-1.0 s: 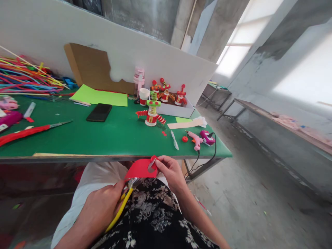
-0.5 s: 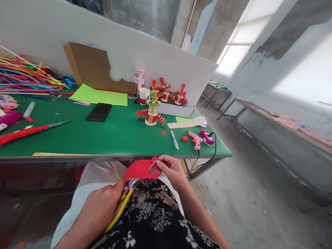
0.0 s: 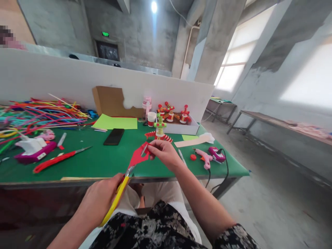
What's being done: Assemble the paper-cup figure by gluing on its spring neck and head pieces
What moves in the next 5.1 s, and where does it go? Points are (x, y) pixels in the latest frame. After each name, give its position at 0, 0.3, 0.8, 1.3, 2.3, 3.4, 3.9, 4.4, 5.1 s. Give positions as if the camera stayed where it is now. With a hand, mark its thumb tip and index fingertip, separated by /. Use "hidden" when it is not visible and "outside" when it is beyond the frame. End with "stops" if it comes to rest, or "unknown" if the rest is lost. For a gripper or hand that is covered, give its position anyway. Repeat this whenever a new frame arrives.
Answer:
scissors with yellow and red handles: (125, 179) (114, 172) (113, 155) (112, 163) (137, 208) (146, 207) stops
red paper strip: (139, 156) (127, 145) (116, 142) (131, 156) stops
small red paper circle: (148, 147) (133, 142) (132, 136) (151, 165) (162, 179) stops
left hand: (119, 188)/(122, 186) (120, 175)/(112, 186) (124, 160)/(114, 173) (106, 169)/(108, 166) (132, 214)/(135, 206) (137, 212)/(141, 203) (137, 212)/(141, 206) stops
right hand: (144, 147)/(147, 151) (130, 140)/(133, 144) (130, 136)/(132, 138) (148, 164)/(151, 167) (160, 177)/(162, 182) (160, 179)/(158, 181) stops

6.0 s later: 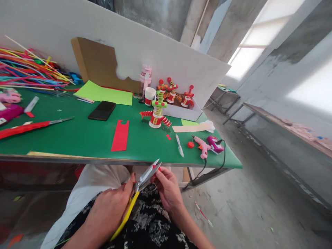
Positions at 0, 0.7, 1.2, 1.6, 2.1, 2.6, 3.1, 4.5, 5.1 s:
right hand: (156, 169)/(153, 171) (157, 168)/(155, 171) (158, 169)/(156, 171) (158, 169)/(156, 172) (159, 169)/(157, 172) (159, 169)/(157, 172) (160, 169)/(158, 172) stops

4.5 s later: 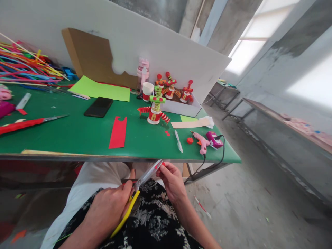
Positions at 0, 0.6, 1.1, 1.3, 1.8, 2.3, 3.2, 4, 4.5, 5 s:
left hand: (126, 192)/(129, 187) (126, 193)/(128, 188) (126, 193)/(129, 187) (126, 193)/(128, 189) (127, 193)/(129, 188) (125, 194)/(129, 189) (126, 194)/(128, 191) stops

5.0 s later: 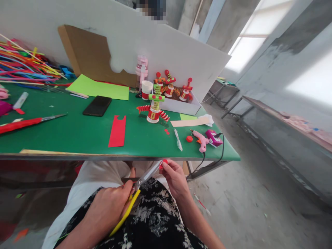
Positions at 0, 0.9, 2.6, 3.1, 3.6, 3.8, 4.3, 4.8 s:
scissors with yellow and red handles: (137, 190) (136, 190) (88, 140) (110, 159) (144, 167) (148, 170) (146, 173) (145, 173)
small red paper circle: (163, 163) (162, 163) (160, 148) (154, 136) (171, 146) (167, 148) (168, 150) (165, 153)
left hand: (128, 191)/(129, 190) (127, 194)/(129, 190) (78, 141)/(75, 145) (117, 166)/(116, 169) (131, 175)/(140, 169) (137, 177)/(143, 175) (135, 181)/(141, 177) (134, 182)/(140, 175)
right hand: (164, 162)/(162, 163) (162, 162)/(160, 164) (159, 148)/(159, 144) (153, 135)/(156, 136) (168, 145)/(172, 148) (165, 148)/(168, 147) (164, 151)/(169, 151) (161, 153)/(164, 152)

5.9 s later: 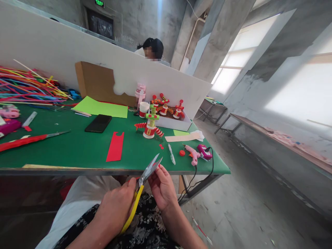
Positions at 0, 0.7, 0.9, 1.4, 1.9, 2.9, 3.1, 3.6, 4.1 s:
left hand: (130, 193)/(136, 189) (129, 195)/(135, 192) (128, 196)/(135, 192) (129, 198)/(135, 194) stops

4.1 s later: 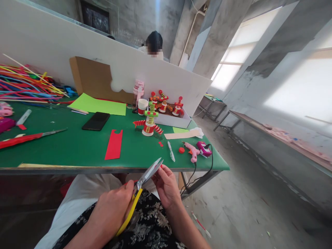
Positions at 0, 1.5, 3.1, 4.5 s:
scissors with yellow and red handles: (139, 188) (138, 193) (101, 162) (86, 148)
small red paper circle: (160, 166) (161, 169) (160, 168) (139, 129)
left hand: (127, 196)/(132, 191) (125, 203)/(131, 195) (95, 167)/(90, 174) (141, 124)/(138, 130)
right hand: (157, 166)/(157, 167) (159, 171)/(159, 171) (159, 168)/(158, 167) (139, 129)/(141, 131)

